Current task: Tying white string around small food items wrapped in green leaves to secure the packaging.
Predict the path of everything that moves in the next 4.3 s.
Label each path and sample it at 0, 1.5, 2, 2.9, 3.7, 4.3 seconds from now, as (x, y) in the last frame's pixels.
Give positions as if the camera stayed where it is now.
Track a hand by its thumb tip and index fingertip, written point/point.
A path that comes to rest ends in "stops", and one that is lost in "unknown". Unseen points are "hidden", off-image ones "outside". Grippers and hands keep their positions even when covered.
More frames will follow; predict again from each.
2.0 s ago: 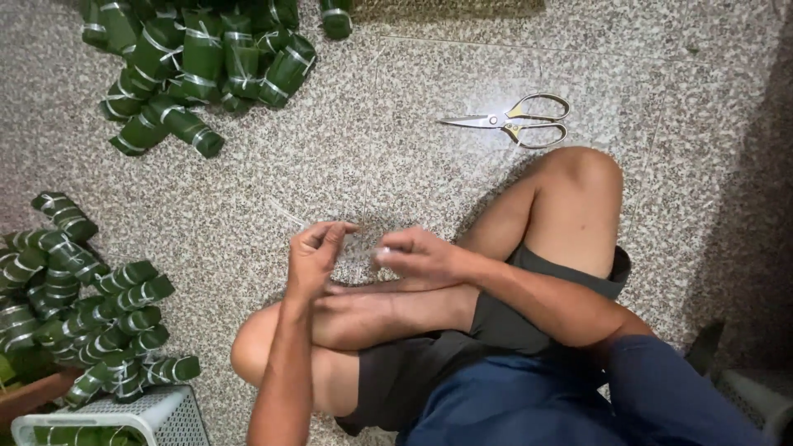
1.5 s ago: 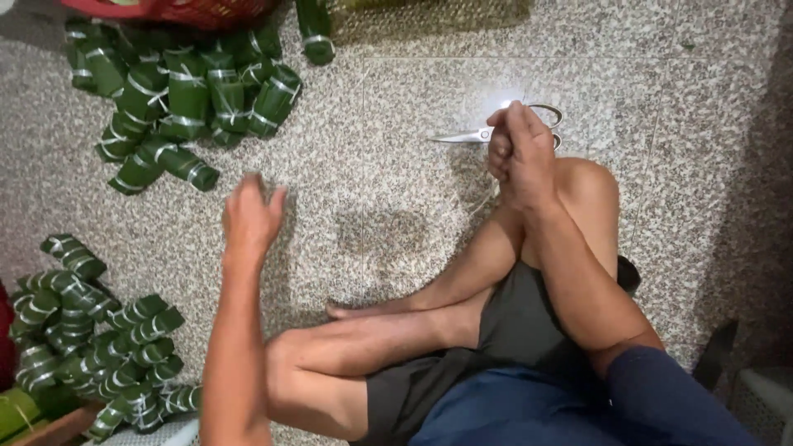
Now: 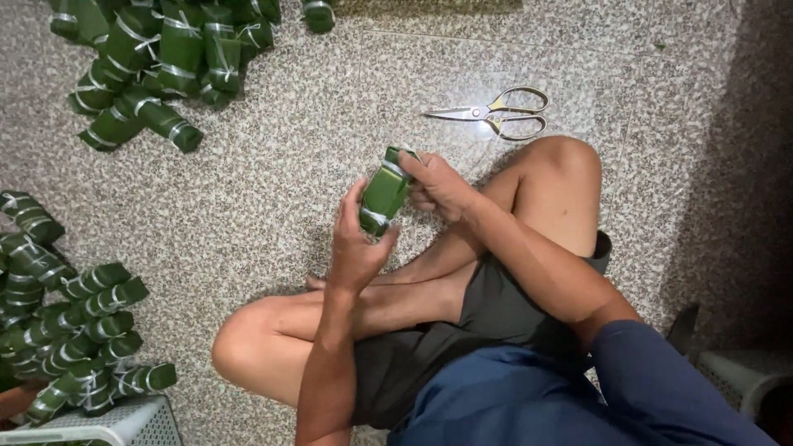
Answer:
white string: hidden (369, 193) (384, 210) (361, 224) (372, 202) (363, 216)
green leaf-wrapped roll: (385, 192) (387, 220) (346, 202) (365, 227) (375, 192) (350, 204)
left hand: (399, 228)/(363, 179) (383, 242)/(374, 188) (358, 220)/(340, 184) (364, 252)/(371, 213) (355, 208)/(356, 181) (334, 169)/(342, 170)
right hand: (397, 154)/(412, 176) (401, 188)/(389, 198) (396, 213)/(397, 225) (371, 191)/(370, 190) (377, 205)/(373, 190) (358, 221)/(372, 201)

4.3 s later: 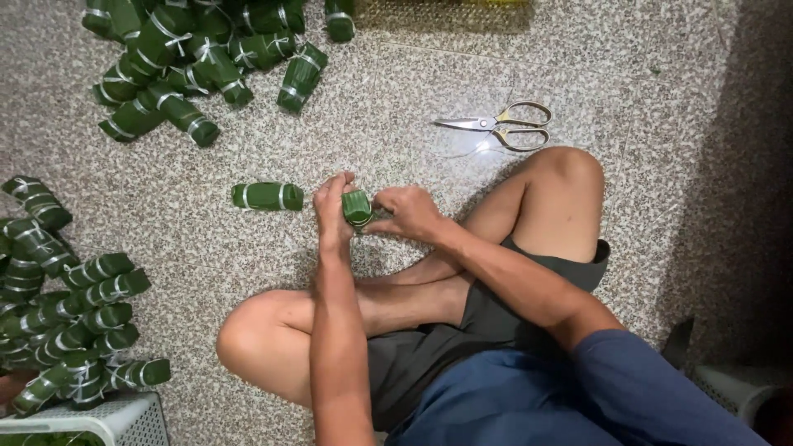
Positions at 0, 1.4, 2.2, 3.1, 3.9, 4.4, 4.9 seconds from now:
white string: (369, 221) (382, 186) (373, 178) (377, 181) (387, 191) (378, 190) (391, 189)
green leaf-wrapped roll: (358, 208) (374, 187) stops
left hand: (344, 174)/(351, 176) (376, 180)/(377, 176) (363, 179)/(367, 180) (371, 194)/(371, 192) (361, 189)/(362, 192) (356, 189)/(357, 191) (374, 181)/(374, 181)
right hand: (365, 225)/(379, 206) (385, 189)/(392, 198) (381, 129)/(384, 122) (371, 195)/(381, 190) (369, 184)/(372, 190) (379, 190)/(387, 192) (386, 187)/(390, 188)

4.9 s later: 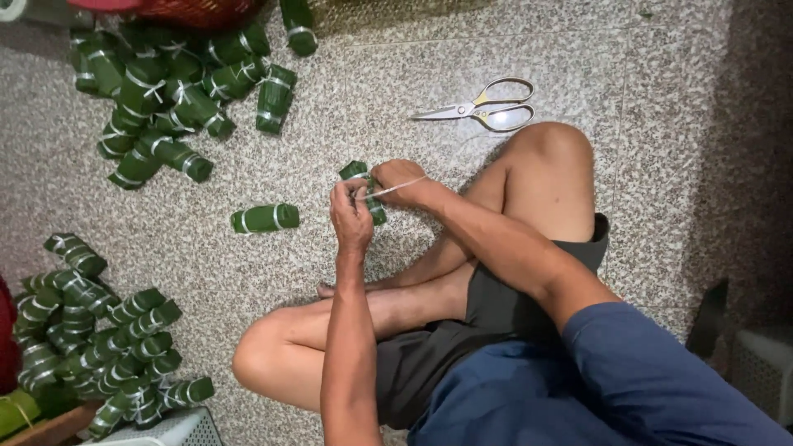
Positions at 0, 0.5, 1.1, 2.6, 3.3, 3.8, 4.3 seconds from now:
white string: (384, 191) (366, 186) (354, 192) (350, 196) (351, 200) stops
left hand: (364, 187)/(364, 186) (368, 192)/(362, 192) (353, 198)/(351, 195) (347, 202)/(350, 194) (353, 204)/(354, 205) (358, 206)/(354, 208) (350, 205)/(352, 208)
right hand: (379, 190)/(384, 189) (378, 190)/(385, 195) (358, 188)/(350, 184) (355, 201)/(363, 196) (354, 201)/(358, 201) (355, 199)/(358, 198) (370, 181)/(377, 185)

